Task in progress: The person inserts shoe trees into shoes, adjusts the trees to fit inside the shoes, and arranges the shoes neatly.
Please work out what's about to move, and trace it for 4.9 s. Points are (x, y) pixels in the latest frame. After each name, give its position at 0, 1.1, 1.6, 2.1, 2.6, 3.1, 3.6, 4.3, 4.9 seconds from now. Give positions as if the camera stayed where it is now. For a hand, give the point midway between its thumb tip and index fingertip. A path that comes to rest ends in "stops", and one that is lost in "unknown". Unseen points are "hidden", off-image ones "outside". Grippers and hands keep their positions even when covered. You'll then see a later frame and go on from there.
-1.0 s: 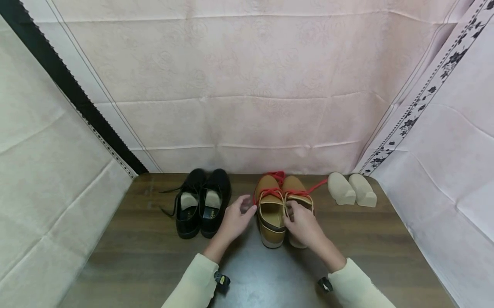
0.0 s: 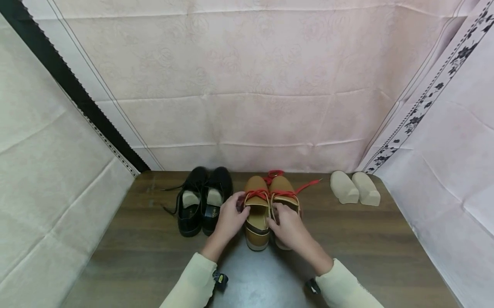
right hand: (268, 212) (329, 188) (347, 186) (348, 190) stops

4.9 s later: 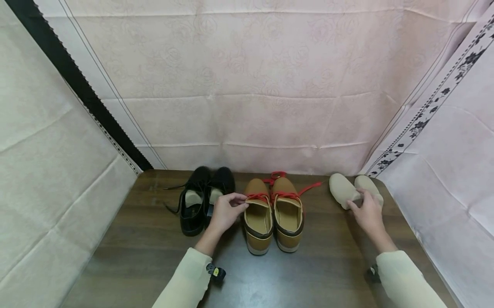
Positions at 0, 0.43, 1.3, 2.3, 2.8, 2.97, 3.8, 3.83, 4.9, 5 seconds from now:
cream shoe tree: (343, 190) (341, 190) (334, 194) (320, 194) (313, 198) (312, 198) (302, 204) (302, 204) (291, 216) (290, 217)
right hand: (352, 195) (350, 195) (345, 198) (332, 198) (326, 201) (325, 202) (317, 205) (317, 205) (306, 216) (305, 217)

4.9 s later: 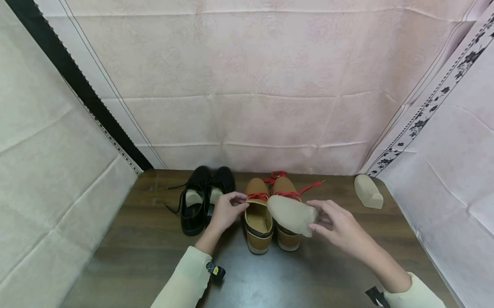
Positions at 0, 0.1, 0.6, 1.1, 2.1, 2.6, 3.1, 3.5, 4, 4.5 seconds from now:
cream shoe tree: (292, 215) (290, 216) (283, 220) (279, 223) (273, 221) (267, 220) (263, 219) (261, 217) stops
right hand: (307, 215) (306, 216) (298, 218) (293, 221) (282, 218) (276, 215) (271, 214) (268, 212) (265, 212) (261, 212)

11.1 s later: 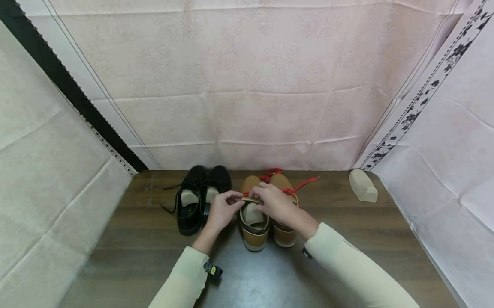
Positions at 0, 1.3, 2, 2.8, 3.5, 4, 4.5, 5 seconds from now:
left hand: (242, 199) (242, 199) (242, 199) (242, 198) (240, 196) (240, 197) (257, 189) (275, 192)
right hand: (249, 204) (250, 203) (250, 203) (259, 199) (278, 198) (295, 199) (319, 194) (337, 194)

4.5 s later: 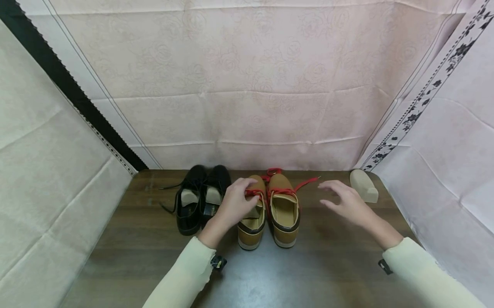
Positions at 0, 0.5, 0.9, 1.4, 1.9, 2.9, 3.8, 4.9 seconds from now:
left hand: (257, 189) (275, 192) (280, 192) (277, 194) stops
right hand: (319, 194) (337, 194) (344, 190) (352, 186) (362, 185) (367, 188) (367, 190) (369, 194)

